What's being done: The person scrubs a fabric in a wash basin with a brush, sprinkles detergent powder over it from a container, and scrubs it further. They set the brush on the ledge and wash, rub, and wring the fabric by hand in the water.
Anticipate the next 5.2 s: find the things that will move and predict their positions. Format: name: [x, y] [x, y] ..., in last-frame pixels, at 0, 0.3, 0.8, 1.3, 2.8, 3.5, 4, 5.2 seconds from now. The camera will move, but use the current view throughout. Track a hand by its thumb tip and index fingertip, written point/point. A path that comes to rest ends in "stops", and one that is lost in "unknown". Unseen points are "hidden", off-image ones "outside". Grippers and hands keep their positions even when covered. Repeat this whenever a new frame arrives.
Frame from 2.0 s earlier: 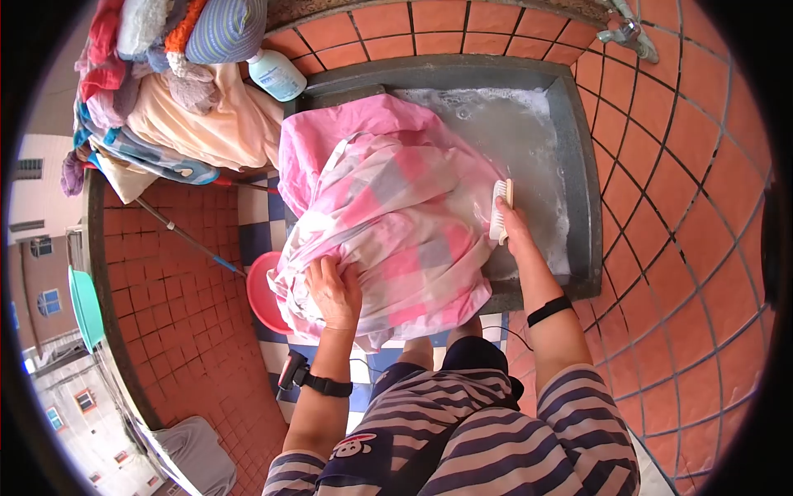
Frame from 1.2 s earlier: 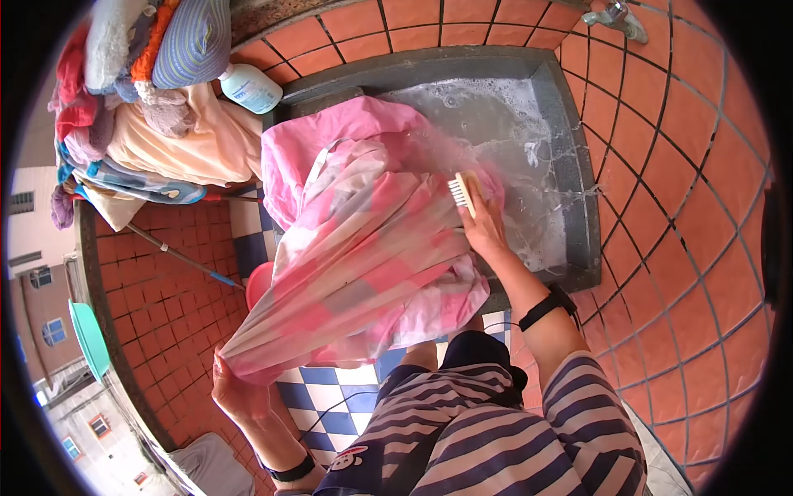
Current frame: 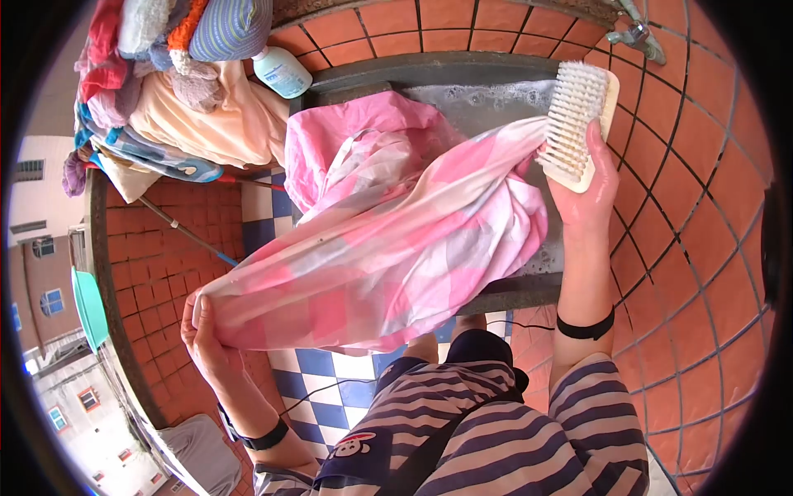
pink checkered fabric: [390, 236] [364, 213] [353, 219] [366, 204] [388, 226] [388, 226] [388, 226] [361, 196]
cream scrub brush: [579, 124] [430, 135] [380, 192] [356, 217] [514, 275] [516, 197] outside outside
left hand: [206, 291]/[209, 283] [335, 279]/[301, 252] [332, 337]/[328, 338] [309, 348]/[305, 350] [241, 298]/[267, 208] [339, 327]/[316, 305] [366, 326]/[337, 295] [330, 217]/[336, 220]
right hand: [586, 122]/[561, 105] [426, 152]/[446, 125] [392, 209]/[368, 177] [375, 230]/[344, 206] [514, 279]/[507, 262] [515, 198]/[509, 190] outside [337, 233]/[346, 222]

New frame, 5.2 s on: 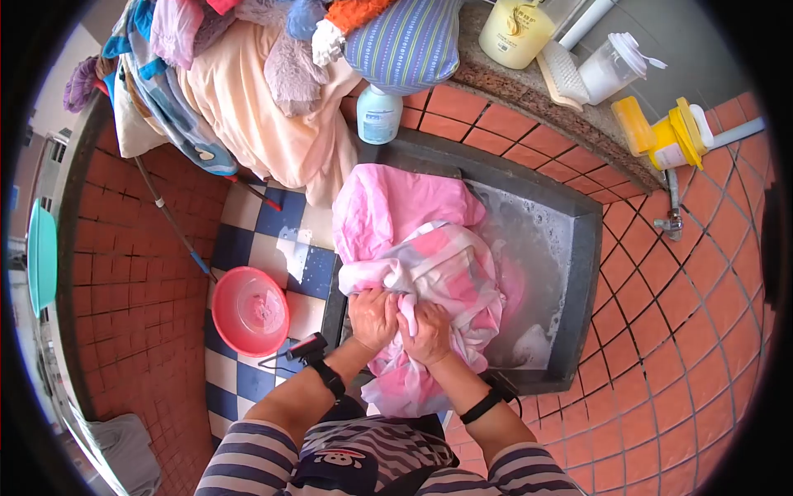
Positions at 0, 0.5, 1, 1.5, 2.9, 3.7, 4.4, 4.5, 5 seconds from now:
pink checkered fabric: [415, 279] [417, 292] [449, 323] [590, 307] [499, 289] [524, 309] [504, 303] [503, 303] [510, 294]
left hand: [394, 297]/[393, 299] [376, 291]/[373, 303] [384, 377]/[344, 353] [640, 327]/[626, 276] [482, 306]/[484, 275] [494, 368]/[494, 328] [480, 314]/[466, 299] [480, 312]/[468, 302] [509, 271]/[500, 249]
right hand: [398, 315]/[406, 306] [484, 284]/[506, 280] [594, 311]/[583, 303] [720, 410]/[733, 385] [552, 262]/[567, 244] [610, 324]/[601, 315] [503, 245]/[514, 228] [506, 247]/[516, 228] [510, 289]/[514, 287]

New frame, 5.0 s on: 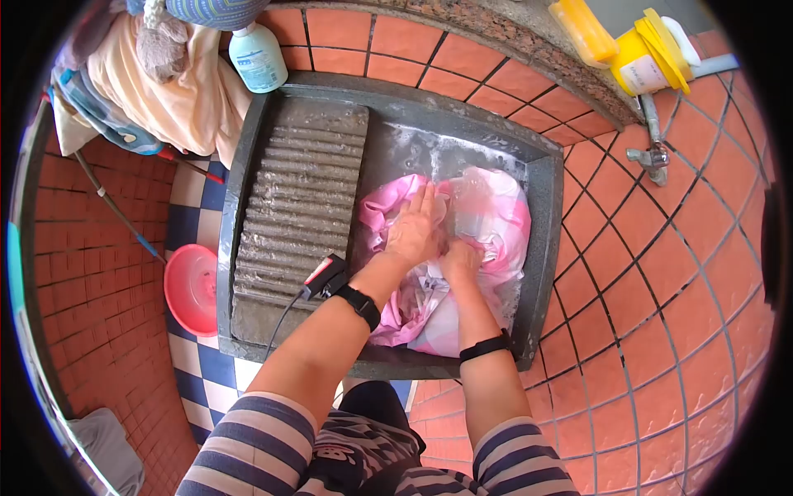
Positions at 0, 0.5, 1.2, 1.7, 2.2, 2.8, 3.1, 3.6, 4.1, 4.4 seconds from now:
pink checkered fabric: [446, 254] [441, 283] hidden [362, 228] [361, 245] [389, 226] [383, 208] [382, 204] [372, 207] [379, 205]
left hand: [433, 224]/[421, 197] [474, 323]/[465, 316] unknown
right hand: [443, 247]/[449, 245] [478, 327]/[491, 314] unknown

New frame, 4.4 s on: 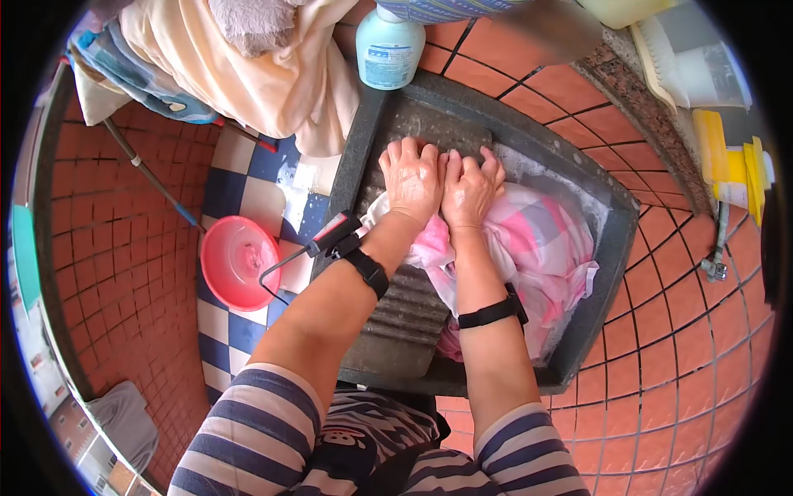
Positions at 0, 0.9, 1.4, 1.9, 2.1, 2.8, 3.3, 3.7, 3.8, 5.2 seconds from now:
pink checkered fabric: [508, 260] [515, 266] [521, 293] [555, 424] outside [429, 277] [437, 262] [443, 239] [441, 237] [465, 260]
left hand: [439, 165]/[429, 165] [428, 243]/[420, 241] [442, 306]/[430, 252] outside outside [412, 252]/[385, 213] [405, 184]/[391, 168] [443, 155]/[429, 162] [440, 167]/[425, 161] [419, 266]/[419, 258]
right hand: [449, 163]/[458, 171] [438, 230]/[444, 240] [502, 305]/[532, 288] [580, 347]/[607, 326] [644, 411]/[669, 384] [394, 224]/[415, 207] [428, 208]/[440, 215] [479, 150]/[490, 153] [469, 166]/[477, 165] [419, 283]/[438, 266]

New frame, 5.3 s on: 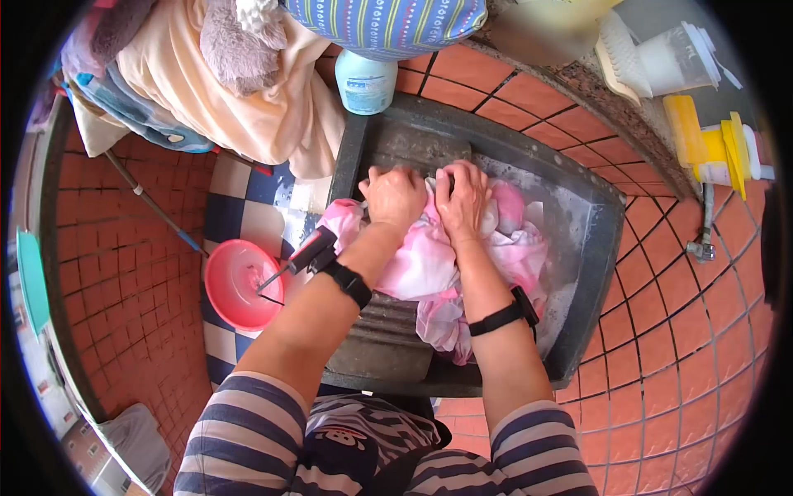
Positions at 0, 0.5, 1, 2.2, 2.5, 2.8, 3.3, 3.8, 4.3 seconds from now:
pink checkered fabric: [440, 254] [467, 261] [473, 282] [624, 353] [651, 382] hidden [417, 290] [448, 302] [483, 293]
left hand: [414, 188]/[409, 192] [419, 218]/[412, 220] [419, 251]/[405, 269] [516, 319]/[529, 287] [596, 312]/[605, 314] unknown
right hand: [429, 188]/[441, 184] [439, 209]/[443, 215] [490, 255]/[495, 261] [717, 430]/[728, 412] unknown

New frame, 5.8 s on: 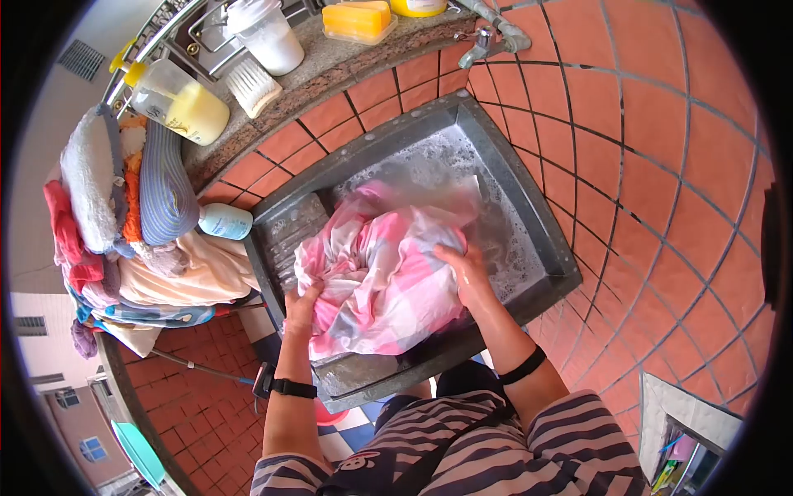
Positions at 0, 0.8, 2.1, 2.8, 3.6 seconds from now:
pink checkered fabric: [384, 273] [350, 307] [342, 288] [349, 298] [354, 304]
left hand: [314, 278]/[316, 272] [285, 331]/[269, 324] [287, 254]/[293, 257] [314, 341]/[311, 331] [280, 300]/[295, 312]
right hand: [436, 245]/[435, 236] [412, 228]/[425, 203] [304, 255]/[320, 251] [320, 331]/[327, 315] [366, 236]/[369, 241]

